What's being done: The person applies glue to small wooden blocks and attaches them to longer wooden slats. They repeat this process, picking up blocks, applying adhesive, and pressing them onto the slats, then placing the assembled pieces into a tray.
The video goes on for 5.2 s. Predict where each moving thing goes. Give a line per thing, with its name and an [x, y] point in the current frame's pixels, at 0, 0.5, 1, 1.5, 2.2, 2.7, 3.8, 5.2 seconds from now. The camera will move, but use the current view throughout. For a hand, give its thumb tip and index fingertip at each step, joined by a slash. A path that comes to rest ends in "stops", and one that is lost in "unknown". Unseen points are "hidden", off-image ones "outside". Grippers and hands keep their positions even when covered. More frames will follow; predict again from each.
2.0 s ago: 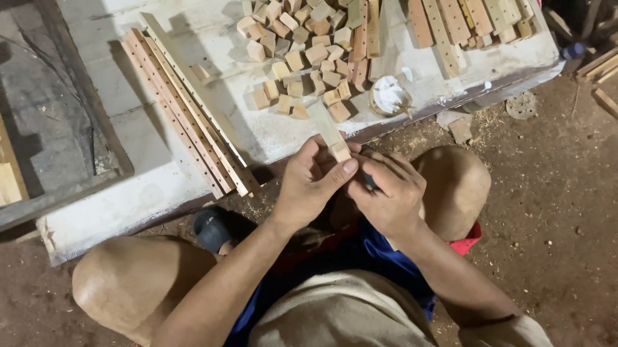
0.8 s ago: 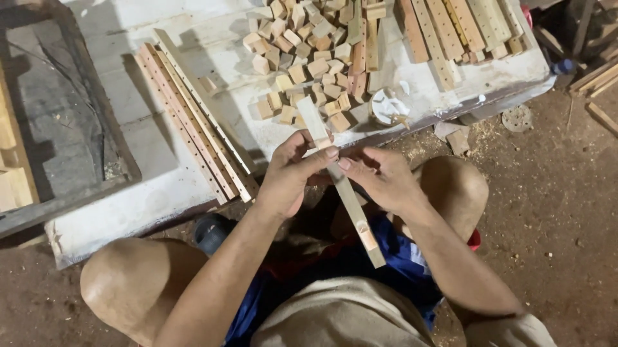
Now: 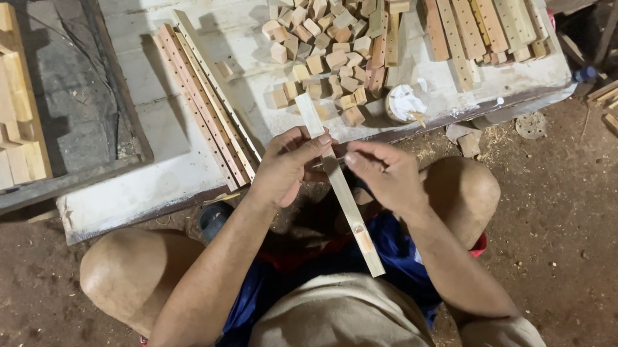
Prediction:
pale wooden slat with two blocks: [340, 185] [319, 175] [188, 102] [29, 74] [28, 78] [47, 93] stops
left hand: [336, 134]/[330, 143] [300, 112]/[292, 131] [106, 127]/[139, 129] [67, 162]/[57, 162] [69, 167]/[64, 165] [36, 145]/[15, 137] [335, 87]/[331, 100] [317, 132]/[318, 125]
right hand: [346, 159]/[350, 152] [320, 184]/[328, 180] [183, 116]/[196, 122] [29, 81]/[55, 85] [33, 90]/[54, 84] [54, 82]/[58, 70] [373, 55]/[382, 74] [361, 125]/[367, 122]

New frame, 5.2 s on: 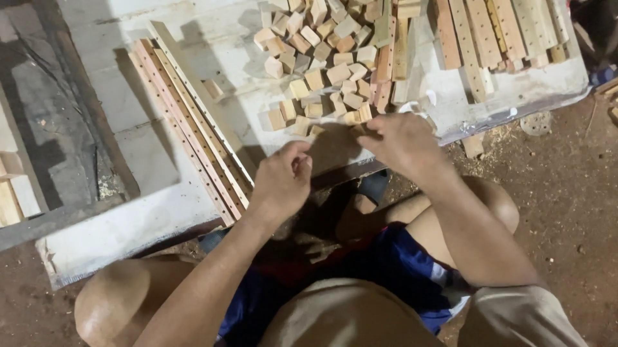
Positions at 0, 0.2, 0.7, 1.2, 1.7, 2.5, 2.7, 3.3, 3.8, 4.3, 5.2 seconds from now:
small yellowish wooden block: [317, 131] [317, 131] [303, 156] [299, 152] [289, 157] [280, 154] [278, 153] [249, 137] [263, 136] [273, 138] [306, 154]
small beige wooden block: [301, 125] [301, 125] [301, 125] [301, 125] [301, 125] [317, 131] [303, 143] [274, 120] hidden hidden hidden
small reddish-tan wooden block: hidden [359, 135] [321, 133] [312, 148] hidden hidden hidden [305, 126] stops
left hand: [314, 166]/[315, 154] [333, 183]/[332, 171] [303, 162]/[301, 143] [304, 158]/[302, 134] [295, 163]/[285, 143] [298, 156]/[293, 145] [301, 144]/[297, 142] [249, 141]/[244, 123] [274, 148]/[266, 123] [272, 141]/[266, 125] [311, 164]/[312, 144]
right hand: [363, 150]/[368, 144] [356, 155]/[368, 156] [322, 153]/[327, 128] [317, 148]/[317, 148] [324, 169]/[327, 162] [325, 150]/[315, 124] [314, 149]/[291, 137] [283, 134]/[268, 110] [319, 150]/[281, 122] [320, 122]/[315, 124] [340, 159]/[333, 145]

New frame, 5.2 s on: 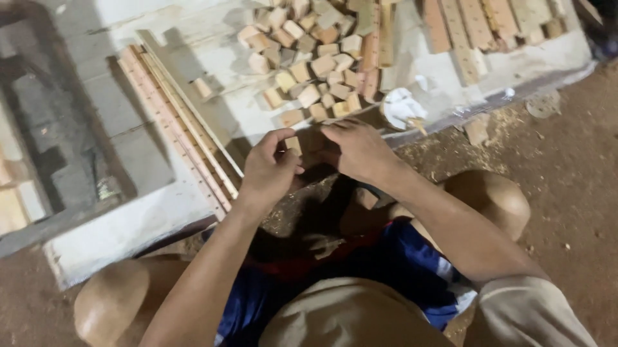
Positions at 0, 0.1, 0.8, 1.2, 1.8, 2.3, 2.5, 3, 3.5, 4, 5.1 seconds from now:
small yellowish wooden block: [293, 146] [309, 144] [352, 144] [346, 144] [349, 145] [359, 154] [364, 162] [351, 163] [345, 165] stops
thin glue applicator stick: [417, 125] [417, 125] [412, 123] [416, 124] [418, 116] [412, 117] [372, 144] [363, 149] [361, 158] [358, 159] [361, 146]
left hand: [296, 155]/[298, 135] [304, 155]/[305, 132] [335, 151]/[331, 131] [331, 153]/[327, 131] [333, 151]/[329, 131] [342, 151]/[349, 130] [347, 152]/[359, 131] [335, 155]/[351, 134] stops
right hand: [329, 150]/[322, 136] [347, 149]/[328, 132] [416, 137]/[414, 135] [421, 149]/[421, 140] [426, 130]/[418, 130] [422, 120]/[413, 130] [382, 148]/[376, 145] [373, 159]/[370, 151] [370, 171]/[369, 161] [367, 168]/[364, 161] [368, 158]/[367, 152]

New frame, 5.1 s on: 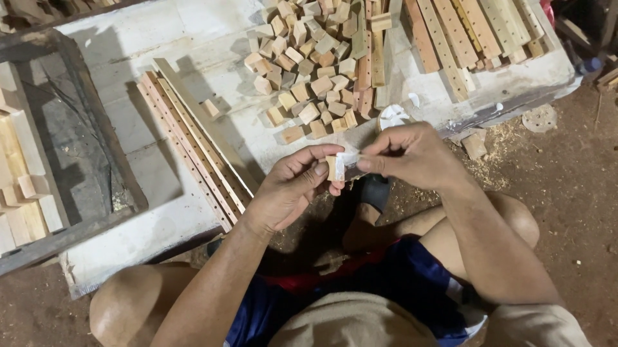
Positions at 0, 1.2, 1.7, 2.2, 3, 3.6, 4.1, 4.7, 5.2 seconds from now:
small yellowish wooden block: [335, 167] [298, 151] [277, 156] [274, 159] [270, 163] stops
small beige wooden block: hidden hidden [312, 156] [313, 156] [340, 151] [342, 163] stops
thin glue applicator stick: [355, 156] [404, 121] [411, 130] [408, 131] [409, 138] [358, 165] [359, 173] [360, 165] [361, 163]
left hand: [327, 164]/[342, 146] [293, 152]/[298, 134] [278, 162]/[273, 152] [316, 175]/[312, 144] [341, 171]/[338, 145] [344, 180]/[339, 151] stops
right hand: [361, 166]/[360, 161] [414, 138]/[407, 128] [413, 132]/[411, 129] [417, 141]/[409, 143] [414, 137]/[407, 140] [368, 169]/[364, 165] [373, 182]/[369, 174] [371, 175]/[369, 169] [368, 171]/[366, 166]

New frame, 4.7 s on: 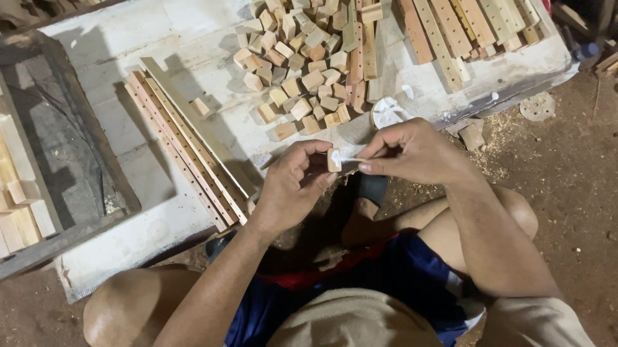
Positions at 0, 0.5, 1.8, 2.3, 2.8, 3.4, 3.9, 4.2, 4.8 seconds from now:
tan wooden slat with holes: [175, 157] [175, 157] [175, 157] [179, 154] [163, 162] [248, 137] [359, 204] [362, 205] [351, 206]
small beige wooden block: [334, 160] [334, 161] [320, 148] [290, 143] [273, 143] [318, 143] [366, 179] [355, 184] [344, 193]
thin glue applicator stick: [352, 160] [353, 157] [404, 130] stops
left hand: [334, 174]/[329, 146] [335, 177]/[329, 148] [322, 162]/[307, 136] [185, 161]/[173, 165] [174, 184]/[181, 185] [270, 159]/[250, 135] [356, 202]/[344, 166] [352, 208]/[347, 170] [350, 209]/[341, 178]
right hand: [363, 170]/[362, 163] [360, 165]/[359, 160] [335, 152]/[329, 160] [291, 137]/[293, 151] [269, 140]/[274, 157] [310, 149]/[318, 144] [366, 183]/[373, 187] [366, 195]/[374, 191] [347, 199]/[355, 197]

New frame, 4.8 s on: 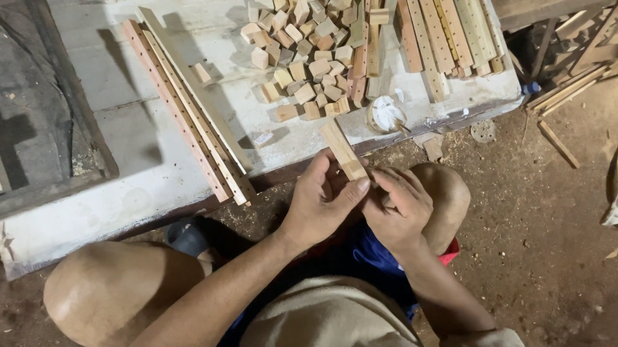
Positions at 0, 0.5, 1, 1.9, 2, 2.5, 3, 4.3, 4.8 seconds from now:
small beige wooden block: [354, 171] [351, 167] [352, 161] [350, 166] [352, 161] [343, 163] [344, 164] [352, 171] [349, 168]
left hand: [364, 184]/[353, 155] [363, 182]/[351, 151] [369, 179]/[346, 133] [362, 178]/[346, 145] [365, 179]/[344, 136] [356, 175]/[343, 146] [356, 176]/[344, 146] [343, 166]/[348, 140] [360, 183]/[345, 144]
right hand: [359, 175]/[367, 173] [356, 176]/[364, 172] [355, 174]/[362, 162] [352, 173]/[353, 171] [353, 173]/[362, 163] [349, 171]/[354, 172] [354, 173]/[355, 171] [353, 177]/[365, 170] [353, 176]/[359, 170]

